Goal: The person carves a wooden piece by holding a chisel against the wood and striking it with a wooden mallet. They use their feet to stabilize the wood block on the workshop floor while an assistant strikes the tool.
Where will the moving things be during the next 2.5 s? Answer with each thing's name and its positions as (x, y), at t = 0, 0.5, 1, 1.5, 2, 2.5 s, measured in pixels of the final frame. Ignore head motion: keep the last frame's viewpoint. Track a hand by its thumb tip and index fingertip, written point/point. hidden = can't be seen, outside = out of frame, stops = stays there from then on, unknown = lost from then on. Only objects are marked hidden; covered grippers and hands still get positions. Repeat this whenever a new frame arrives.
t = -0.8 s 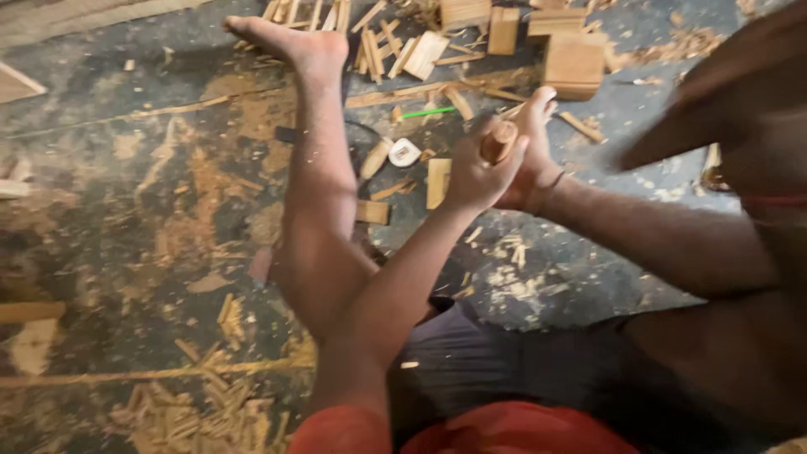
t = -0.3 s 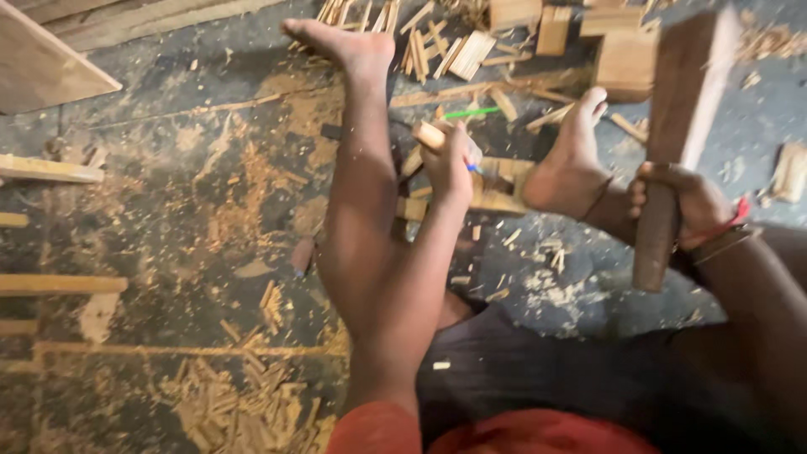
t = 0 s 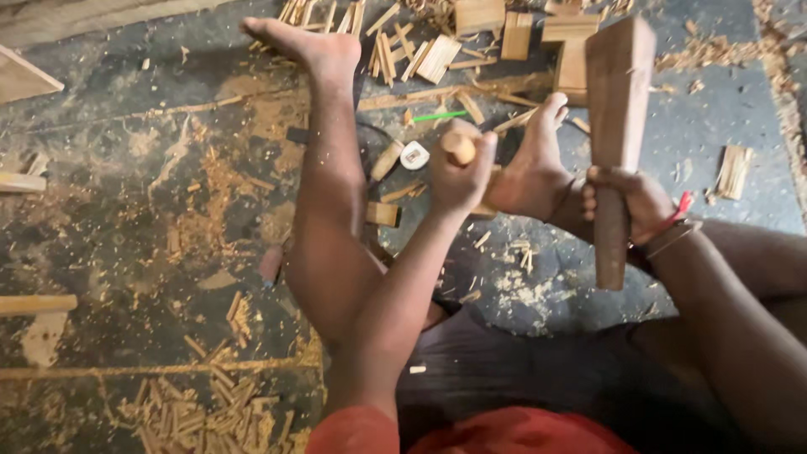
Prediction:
wooden-handled chisel: (463, 153) (470, 151) (526, 147) (465, 165) (471, 112) (472, 118)
tapered wooden mallet: (617, 141) (607, 154) (704, 114) (603, 166) stops
left hand: (490, 141)/(479, 151) (497, 139)/(483, 151) (552, 142)/(541, 141) (497, 161)/(484, 174) (503, 112)/(490, 110) (504, 117)/(491, 125)
right hand: (596, 177)/(589, 184) (586, 188)/(579, 194) (524, 178)/(524, 177) (585, 185)/(581, 194) stops

